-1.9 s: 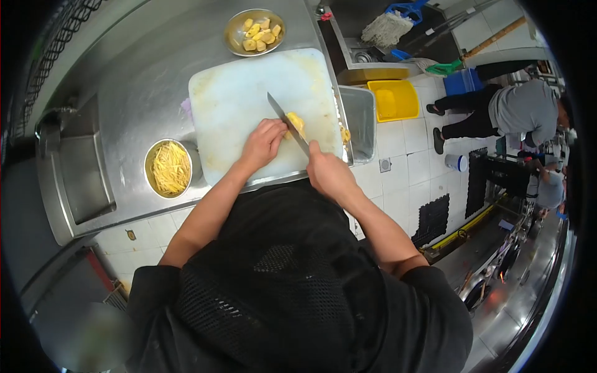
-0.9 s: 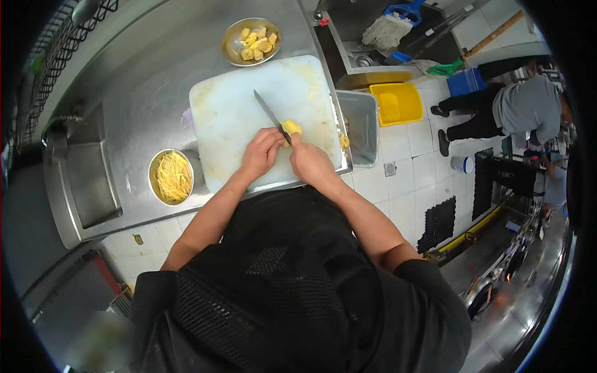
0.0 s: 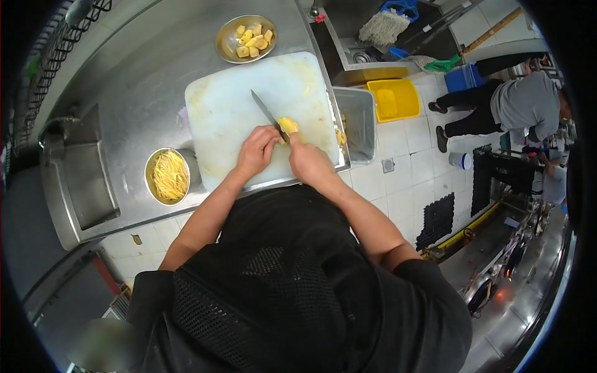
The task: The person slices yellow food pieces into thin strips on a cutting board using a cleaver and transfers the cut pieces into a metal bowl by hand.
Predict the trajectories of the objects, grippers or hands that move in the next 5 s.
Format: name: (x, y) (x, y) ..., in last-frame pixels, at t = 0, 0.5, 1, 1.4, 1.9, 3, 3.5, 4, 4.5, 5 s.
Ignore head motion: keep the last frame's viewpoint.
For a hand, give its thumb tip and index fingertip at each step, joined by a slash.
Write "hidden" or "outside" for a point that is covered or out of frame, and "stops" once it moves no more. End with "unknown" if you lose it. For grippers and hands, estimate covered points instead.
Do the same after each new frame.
steel cleaver with black handle: (279, 128) (286, 138) (281, 131) (277, 127) (281, 134) (281, 128) (292, 143) (277, 129) (282, 135) (287, 139)
right hand: (296, 154)/(297, 144) (308, 164)/(307, 153) (305, 158)/(305, 147) (294, 152)/(295, 143) (299, 161)/(302, 152) (304, 154)/(303, 144) (314, 170)/(317, 161) (294, 153)/(296, 144) (303, 162)/(305, 154) (309, 165)/(310, 154)

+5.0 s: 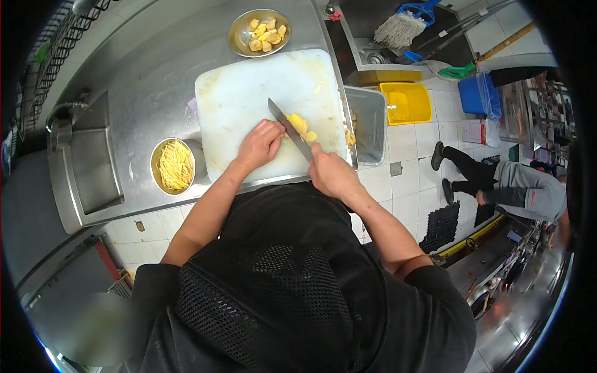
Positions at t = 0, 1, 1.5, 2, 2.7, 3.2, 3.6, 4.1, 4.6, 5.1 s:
steel cleaver with black handle: (295, 136) (292, 128) (296, 145) (355, 167) (348, 163) (334, 146) (318, 136) (310, 134) (305, 129) (301, 123)
small yellow ginger chunk: (285, 135) (243, 123) stops
left hand: (278, 133)/(282, 129) (241, 125)/(241, 119) (298, 165)/(299, 129) (287, 143)/(293, 126) (311, 141)/(310, 133) (283, 123)/(282, 117) (292, 133)/(300, 124) stops
right hand: (316, 164)/(317, 153) (314, 159)/(312, 136) (311, 164)/(311, 141) (372, 193)/(377, 183) (358, 187)/(362, 182) (347, 175)/(351, 168) (336, 168)/(335, 157) (328, 164)/(329, 158) (324, 156)/(326, 152) (320, 149)/(321, 142)

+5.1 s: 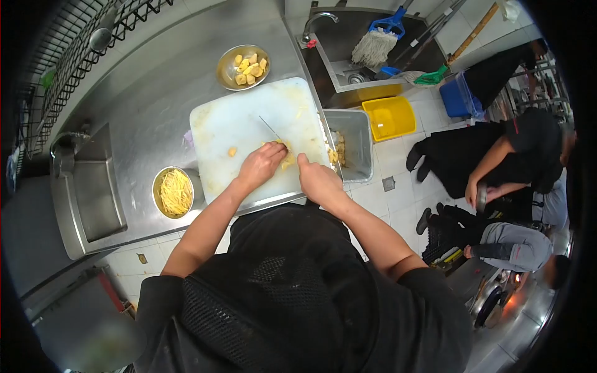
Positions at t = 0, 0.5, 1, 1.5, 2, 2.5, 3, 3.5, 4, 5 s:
steel cleaver with black handle: (285, 145) (281, 138) (283, 143) (279, 140) (282, 145) (276, 135) (281, 145) (275, 134) stops
right hand: (305, 168)/(305, 161) (299, 160)/(298, 154) (302, 165)/(300, 157) (299, 164)/(297, 155) (301, 168)/(299, 159) (296, 158)/(294, 149) (300, 169)/(300, 159) (294, 156)/(294, 148) (297, 163)/(297, 155) (289, 158)/(291, 148)

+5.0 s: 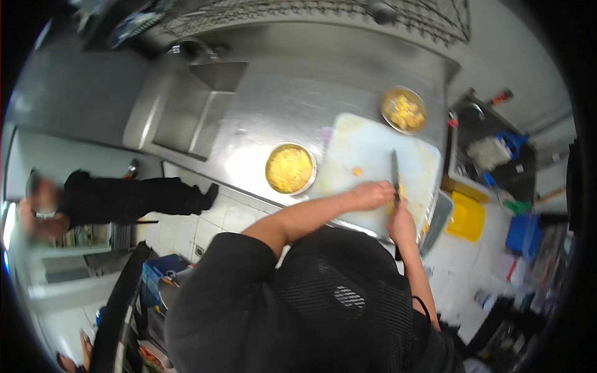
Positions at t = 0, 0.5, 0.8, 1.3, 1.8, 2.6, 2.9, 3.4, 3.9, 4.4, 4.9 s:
left hand: (385, 200)/(390, 197) (383, 196)/(385, 193) (118, 190)/(130, 188) (84, 185)/(109, 187) (381, 186)/(383, 184) (382, 196)/(388, 195) stops
right hand: (395, 208)/(400, 201) (395, 206)/(399, 199) (396, 205)/(400, 199) (398, 206)/(403, 198) (402, 218)/(407, 209) (400, 216)/(402, 210) (398, 213)/(400, 208) (394, 209)/(397, 203) (392, 211)/(395, 204) (394, 220)/(395, 214) (394, 208)/(396, 203)

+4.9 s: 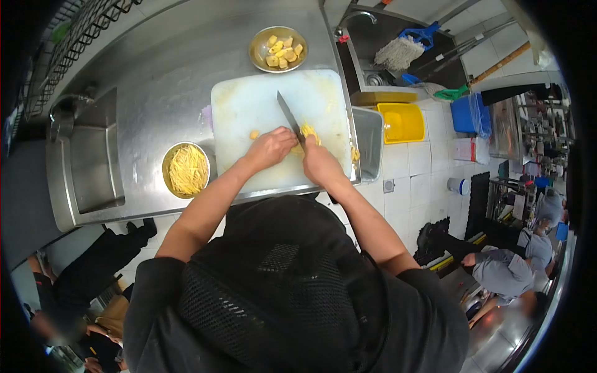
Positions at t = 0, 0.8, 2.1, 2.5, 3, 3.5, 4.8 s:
steel cleaver with black handle: (296, 127) (300, 141) (296, 137) (293, 133) (290, 126) (288, 136) (321, 152)
bunch of cut yellow ginger: (308, 136) (308, 136) (308, 136) (308, 136) (308, 136) (308, 136) (320, 141)
left hand: (289, 145)/(295, 141) (287, 145)/(291, 142) (284, 146)/(288, 143) (284, 146)/(289, 142) (284, 150)/(288, 147) (283, 149)/(288, 146) (336, 175)/(336, 150)
right hand: (310, 152)/(310, 146) (316, 169)/(316, 161) (313, 163)/(313, 155) (305, 155)/(305, 147) (302, 151)/(304, 144) (304, 164)/(304, 157) (349, 163)/(342, 150)

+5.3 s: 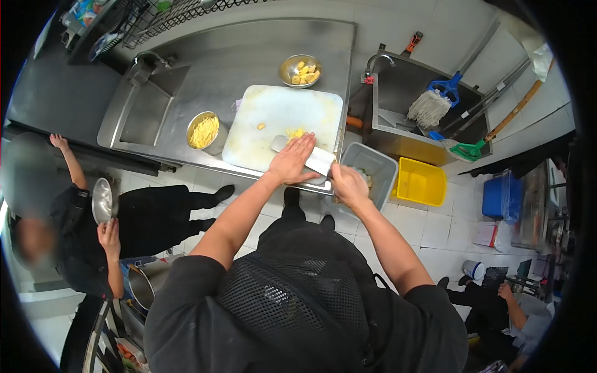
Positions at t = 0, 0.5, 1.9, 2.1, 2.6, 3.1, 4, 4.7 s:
steel cleaver with black handle: (313, 159) (350, 168) (326, 169) (311, 169) (295, 165) (326, 173) (315, 166) (311, 160)
bunch of cut yellow ginger: (298, 136) (299, 142) (298, 145) (300, 145) (271, 132) (197, 119) hidden hidden
left hand: (316, 172)/(312, 136) (302, 135)/(292, 117) (313, 143)/(291, 126) (307, 133)/(295, 124) (257, 123)/(262, 119) (182, 104)/(188, 99) (200, 125)/(200, 124) (201, 121)/(203, 117)
right hand: (332, 176)/(334, 169) (360, 198)/(370, 186) (328, 185)/(328, 180) (312, 181)/(312, 176) (317, 188)/(318, 185) (347, 202)/(347, 191) (333, 193)/(333, 183) (326, 184)/(328, 172)

